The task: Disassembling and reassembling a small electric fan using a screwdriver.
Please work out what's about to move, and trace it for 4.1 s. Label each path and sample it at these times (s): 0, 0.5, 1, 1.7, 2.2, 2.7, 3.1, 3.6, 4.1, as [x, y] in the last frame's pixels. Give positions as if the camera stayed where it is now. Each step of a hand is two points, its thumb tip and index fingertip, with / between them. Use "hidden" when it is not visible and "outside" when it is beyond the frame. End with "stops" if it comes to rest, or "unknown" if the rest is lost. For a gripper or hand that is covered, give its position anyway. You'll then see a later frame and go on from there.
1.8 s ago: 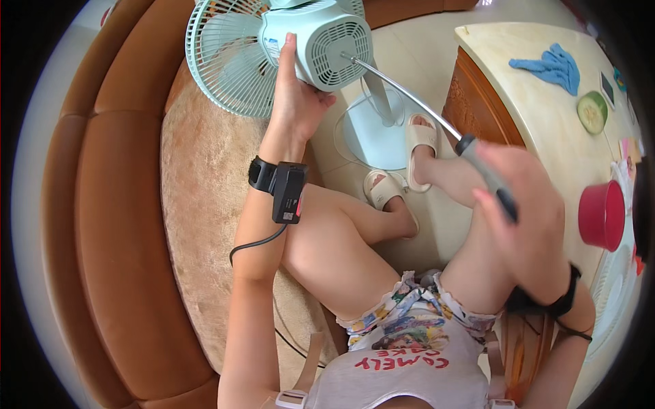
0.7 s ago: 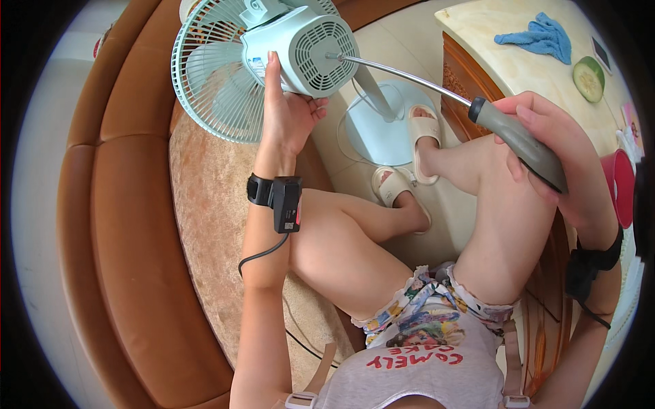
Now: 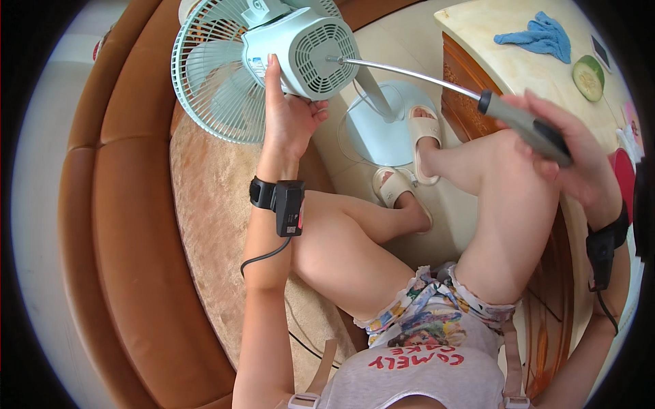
light blue electric fan: [266, 59] [261, 65] [266, 71] [274, 74] [283, 79] [292, 73] [281, 52] [236, 61] [240, 72]
gray-handled screwdriver: [479, 98] [471, 96] [494, 98] [499, 94] [512, 92] [496, 50] [498, 86] [490, 97] [514, 81]
left hand: [265, 61]/[321, 73] [271, 58]/[318, 70] [284, 57]/[324, 74] [286, 56]/[328, 71] [283, 60]/[330, 66] [281, 58]/[329, 64] [276, 56]/[330, 61] [154, 125]/[170, 106] [187, 107]/[213, 88]
right hand: [531, 90]/[508, 97] [516, 126]/[512, 98] [543, 110]/[534, 130] [535, 104]/[522, 132] [547, 102]/[532, 110] [535, 80]/[520, 50] [525, 110]/[514, 88] [515, 118]/[510, 106] [536, 97]/[531, 82]

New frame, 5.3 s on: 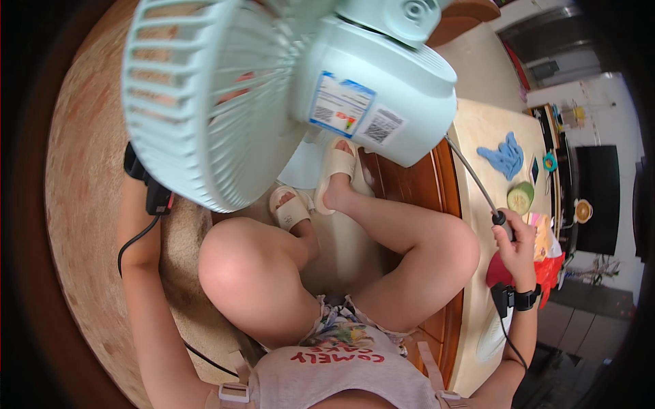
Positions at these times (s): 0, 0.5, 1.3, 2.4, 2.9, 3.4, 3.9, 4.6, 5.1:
light blue electric fan: [297, 87] [294, 85] [259, 66] [274, 60] [280, 65] [274, 70] [275, 67] [269, 69] [272, 87]
gray-handled screwdriver: [494, 210] [504, 208] [491, 214] [493, 213] [508, 214] [498, 224] [492, 213] [502, 211] [501, 209]
left hand: [247, 175]/[290, 117] [357, 273]/[376, 219] [412, 292]/[394, 258] [417, 278]/[396, 267] [418, 267]/[399, 263] [407, 281]/[396, 275] [405, 266]/[396, 267] [389, 250]/[391, 255] [390, 257]/[394, 249]
right hand: [494, 228]/[498, 215] [498, 222]/[508, 207] [497, 234]/[500, 203] [500, 234]/[502, 207] [511, 230]/[518, 210] [500, 238]/[496, 240] [490, 230]/[501, 215] [500, 220]/[515, 205] [501, 216]/[501, 212]

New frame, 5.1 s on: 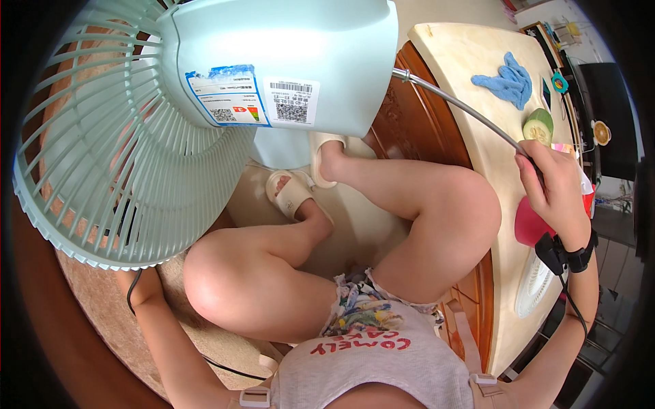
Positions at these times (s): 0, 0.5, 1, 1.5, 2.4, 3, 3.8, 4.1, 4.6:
light blue electric fan: [189, 87] [181, 71] [179, 48] [187, 30] [190, 56] [191, 56] [208, 49] [205, 59] [206, 61]
gray-handled screwdriver: [522, 152] [507, 177] [451, 212] [406, 223] [408, 215] [411, 219] [453, 203] [447, 197] [459, 186]
left hand: [382, 242]/[396, 222] [364, 233]/[355, 187] [72, 265]/[86, 247] [148, 95]/[234, 67] [180, 109]/[261, 38] [170, 111]/[233, 34] [180, 105]/[242, 32] [173, 111]/[226, 32] [176, 107]/[230, 30]
right hand: [523, 161]/[523, 157] [508, 199]/[506, 149] [468, 246]/[457, 187] [448, 248]/[404, 204] [434, 242]/[386, 235] [442, 241]/[395, 248] [494, 235]/[445, 215] [485, 231]/[442, 219] [475, 239]/[475, 201]

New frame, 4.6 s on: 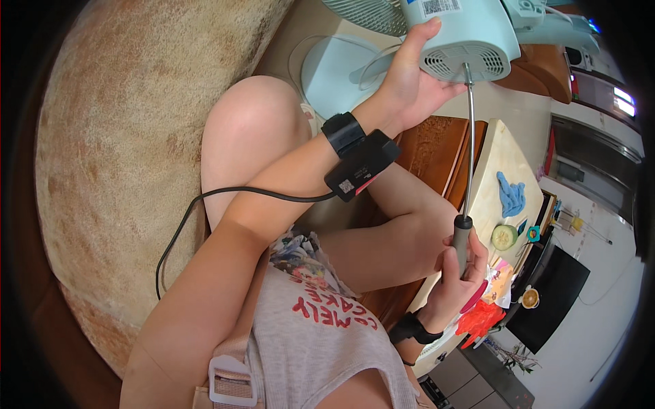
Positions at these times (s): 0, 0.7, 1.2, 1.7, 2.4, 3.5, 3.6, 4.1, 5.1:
light blue electric fan: [435, 18] [434, 18] [433, 21] [442, 28] [441, 30] [445, 34] [445, 33] [448, 30] [434, 1]
gray-handled screwdriver: [465, 213] [471, 218] [472, 227] [462, 225] [463, 227] [479, 224] [477, 226] [478, 225] [462, 261]
left hand: [438, 25]/[462, 29] [435, 28]/[458, 31] [437, 34]/[459, 34] [439, 39]/[461, 42] [438, 42]/[458, 46] [428, 32]/[457, 39] [426, 31]/[456, 39] [434, 37]/[459, 42] [428, 40]/[453, 46]
right hand: [453, 250]/[464, 230] [460, 254]/[474, 240] [464, 261]/[463, 248] [468, 262]/[450, 244] [468, 261]/[451, 246] [463, 266]/[485, 253] [459, 264]/[482, 249] [468, 260]/[475, 250] [448, 288]/[467, 274]

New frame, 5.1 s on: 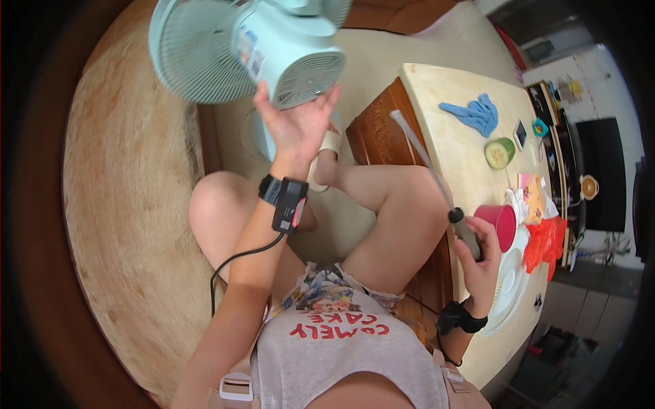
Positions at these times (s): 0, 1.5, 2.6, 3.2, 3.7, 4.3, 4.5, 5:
light blue electric fan: [256, 43] [290, 60] [366, 93] [382, 99] [371, 109] [311, 83] [323, 84] [326, 85]
gray-handled screwdriver: [451, 208] [479, 160] stops
left hand: [260, 81]/[300, 54] [203, 101]/[212, 71] [201, 113]/[230, 97] [189, 143]/[226, 111] [188, 201]/[213, 167] [180, 198]/[171, 152] [168, 196]/[181, 142] [172, 201]/[185, 143]
right hand: [457, 239]/[467, 215] [430, 201]/[440, 190] [488, 130]/[458, 115] [479, 123]/[459, 115] [469, 149]/[451, 135] [482, 292]/[496, 286] [481, 292]/[489, 288] [479, 278]/[500, 270]

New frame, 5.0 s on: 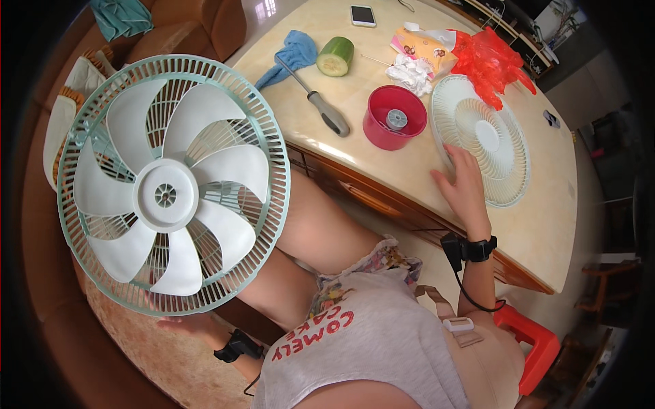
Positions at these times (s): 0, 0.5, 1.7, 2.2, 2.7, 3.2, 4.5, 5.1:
light blue electric fan: [170, 189] [156, 208] [142, 237] [146, 230] [149, 225] [176, 195] [140, 215] hidden
white front fan grille: [481, 139] [481, 139] [481, 126] [538, 128] hidden hidden [182, 181] [200, 166]
left hand: [155, 320]/[145, 289] [104, 345]/[103, 329] [85, 331]/[75, 319] unknown
right hand: [437, 171]/[449, 143] [402, 163]/[397, 150] [471, 164]/[472, 145] [558, 137]/[568, 134] unknown

